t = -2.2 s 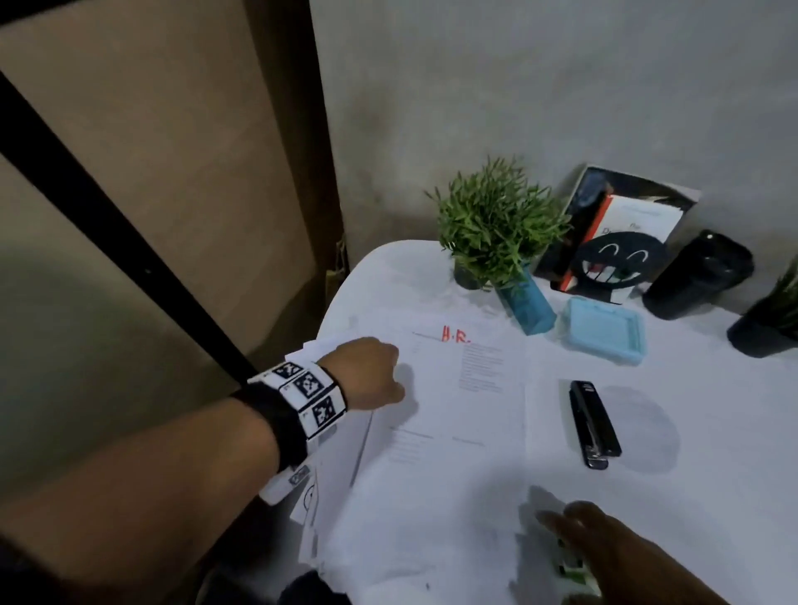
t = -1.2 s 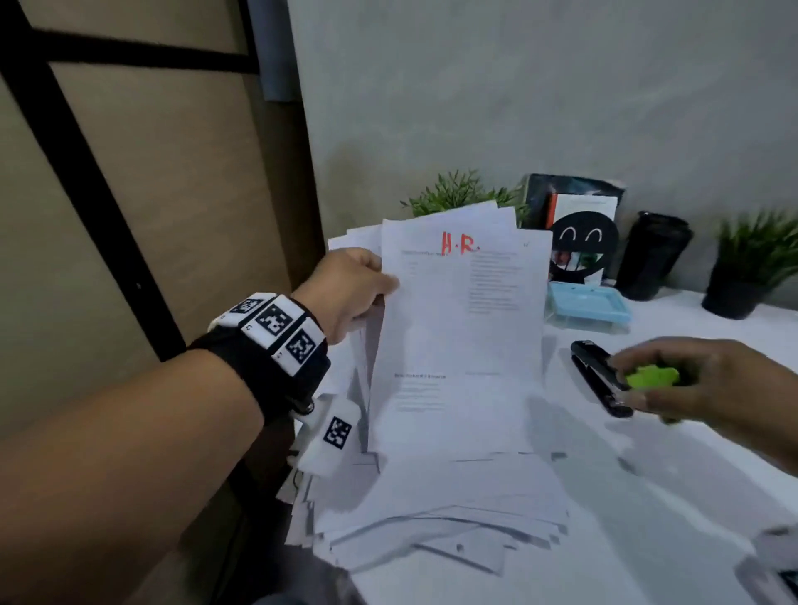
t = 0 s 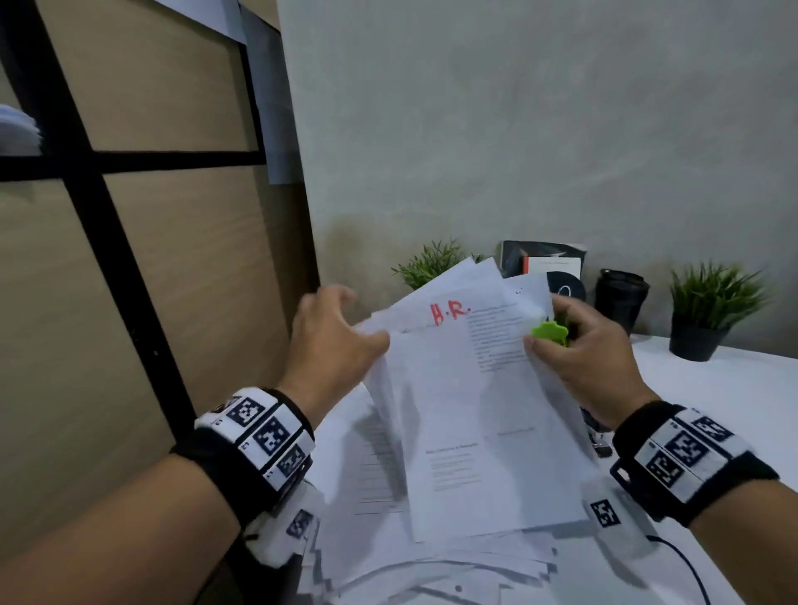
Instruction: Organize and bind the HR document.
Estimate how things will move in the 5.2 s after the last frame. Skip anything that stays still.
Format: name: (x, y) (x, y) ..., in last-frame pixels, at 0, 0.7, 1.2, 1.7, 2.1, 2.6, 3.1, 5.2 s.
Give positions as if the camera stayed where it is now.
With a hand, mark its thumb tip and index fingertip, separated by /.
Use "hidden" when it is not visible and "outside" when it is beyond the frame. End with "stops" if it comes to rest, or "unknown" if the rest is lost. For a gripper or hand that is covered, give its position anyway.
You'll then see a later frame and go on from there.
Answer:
HR document sheets: (480, 405) (443, 360) (429, 425) (451, 378) (455, 350) (453, 338) (467, 354) hidden
green staple remover: (550, 333) (550, 314) (443, 471) (452, 434) (458, 414) (457, 407) (477, 402) (587, 508)
left hand: (386, 332)/(356, 302) (371, 387)/(380, 377) (396, 464)/(407, 442) (420, 439)/(430, 419) (426, 410)/(434, 391) (433, 400)/(440, 386) (444, 397)/(459, 384) unknown
right hand: (523, 342)/(527, 303) (523, 338)/(532, 316) (427, 511)/(419, 453) (442, 462)/(438, 421) (442, 436)/(447, 396) (439, 420)/(448, 402) (459, 426)/(459, 387) unknown

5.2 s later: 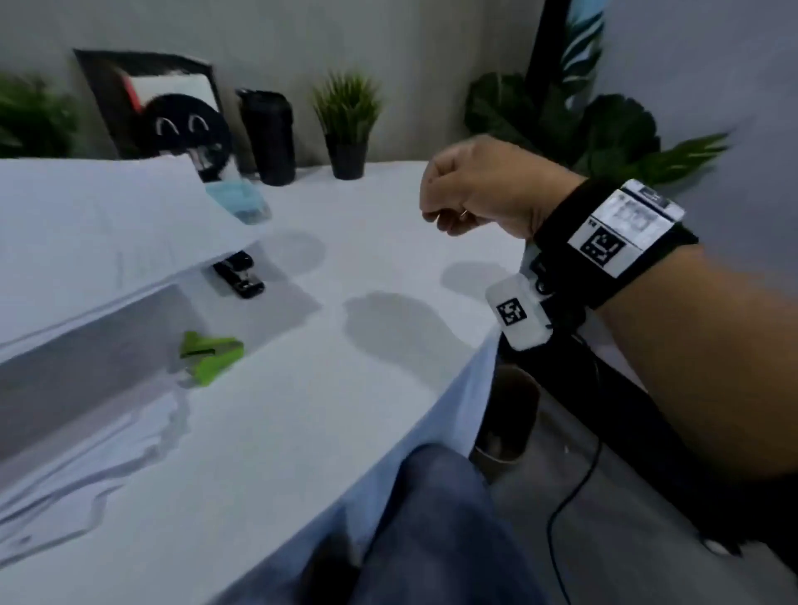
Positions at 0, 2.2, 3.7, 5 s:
green staple remover: (209, 357) (209, 357) (222, 235) outside

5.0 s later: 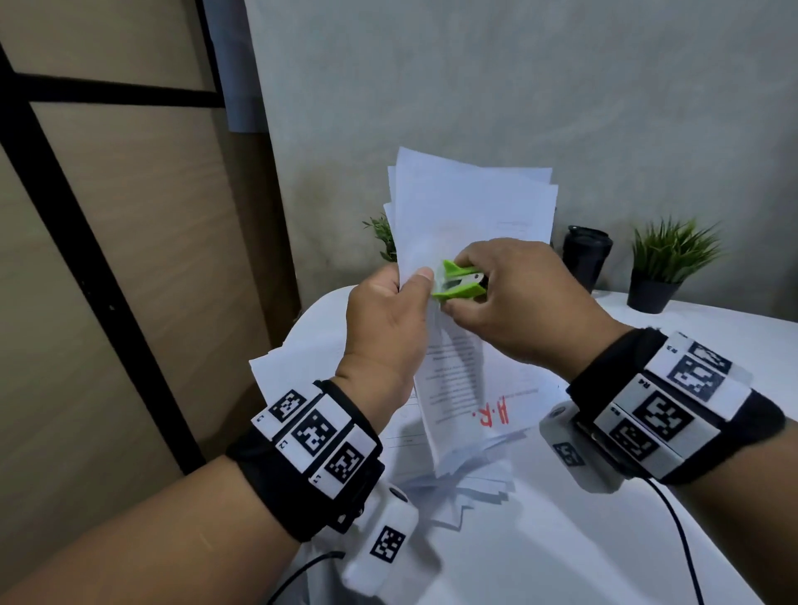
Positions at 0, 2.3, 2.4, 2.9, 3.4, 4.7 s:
HR document sheets: (471, 312) hidden hidden hidden hidden (484, 210)
green staple remover: (460, 282) (591, 457) stops

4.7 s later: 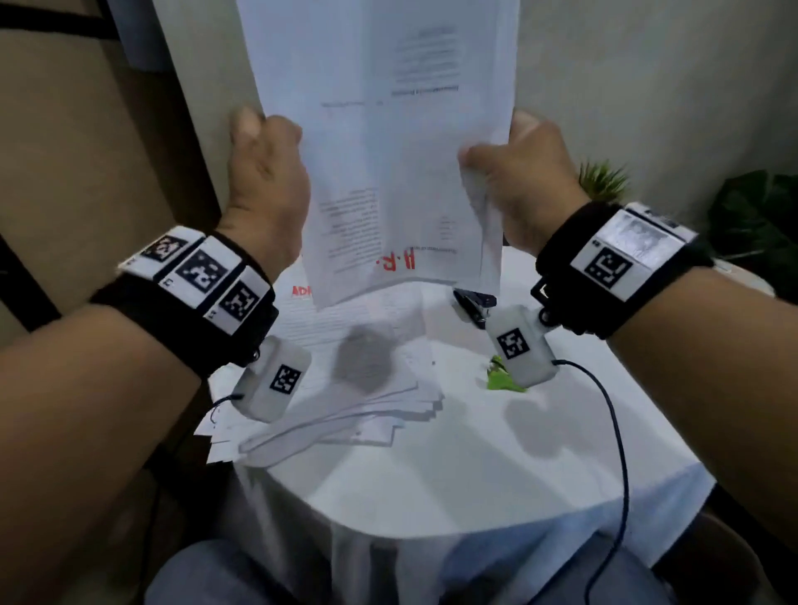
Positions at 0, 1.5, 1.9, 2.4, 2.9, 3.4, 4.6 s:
HR document sheets: (393, 137) (356, 101) (356, 195) (342, 251) (388, 187) (367, 183) (450, 174)
black stapler: (474, 306) (474, 306) (474, 306) (474, 306) (474, 306) (476, 299) (598, 113)
left hand: (291, 127)/(282, 129) (311, 178)/(325, 168) (283, 229)/(283, 205) (288, 275)/(278, 249) (348, 185)/(345, 180) (308, 189)/(313, 184) (357, 176)/(368, 180)
right hand: (465, 168)/(455, 142) (456, 194)/(454, 178) (460, 214)/(451, 202) (430, 269)/(423, 255) (437, 174)/(434, 172) (470, 295)/(484, 296) (630, 45)/(603, 90)

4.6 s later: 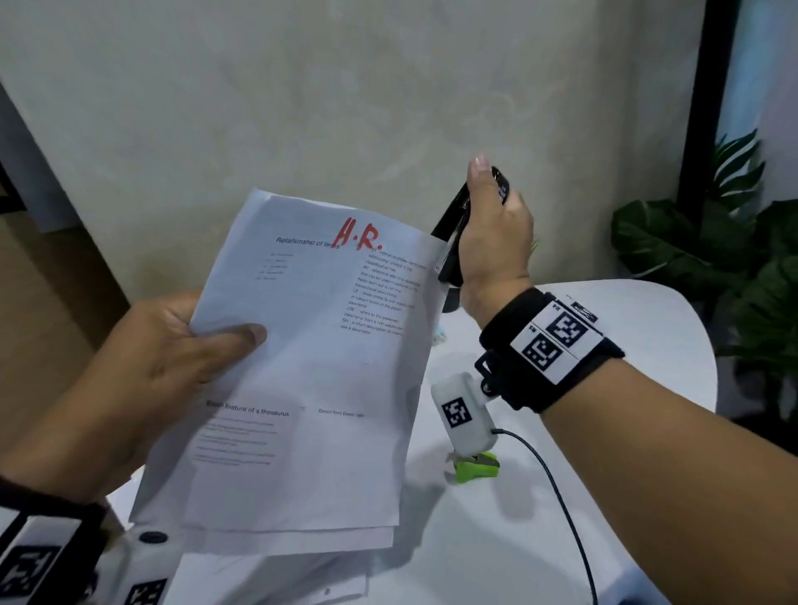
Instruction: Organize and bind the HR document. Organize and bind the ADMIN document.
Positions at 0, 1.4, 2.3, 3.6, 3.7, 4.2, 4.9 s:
HR document sheets: (305, 374) (340, 341) (507, 419) stops
ADMIN document sheets: (257, 524) (257, 524) (277, 482) (277, 391) (291, 393) (270, 340) (212, 304)
green staple remover: (475, 467) (475, 467) (475, 467) (475, 467) (475, 467) (475, 467) (411, 338)
black stapler: (466, 225) (422, 406) stops
left hand: (261, 325)/(272, 329) (282, 334)/(297, 315) (303, 564)/(309, 498) (197, 338)/(212, 320) (216, 362)/(233, 328) (191, 353)/(208, 340) (210, 343)/(219, 323)
right hand: (478, 163)/(468, 199) (439, 327)/(435, 333) (547, 343)/(562, 329) (372, 315)/(357, 308) (377, 316)/(362, 310) (459, 232)/(456, 230) (416, 361)/(424, 313)

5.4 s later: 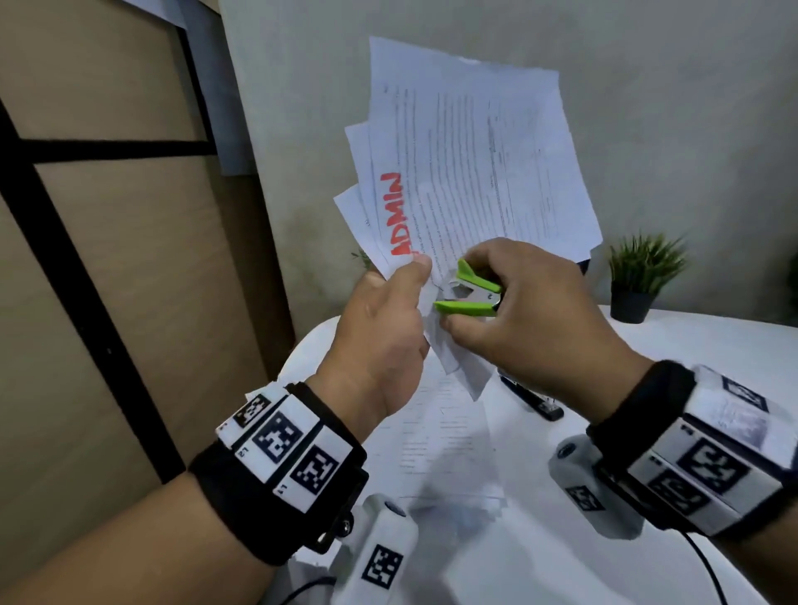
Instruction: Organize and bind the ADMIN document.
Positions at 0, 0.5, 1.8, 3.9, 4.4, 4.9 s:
ADMIN document sheets: (474, 187) (498, 188) (461, 209) hidden hidden hidden
green staple remover: (469, 291) (469, 295) (557, 456) stops
left hand: (423, 256)/(445, 247) (437, 266)/(463, 250) (407, 263)/(429, 242) unknown
right hand: (447, 307)/(462, 287) (460, 307)/(470, 304) (426, 297)/(426, 294) unknown

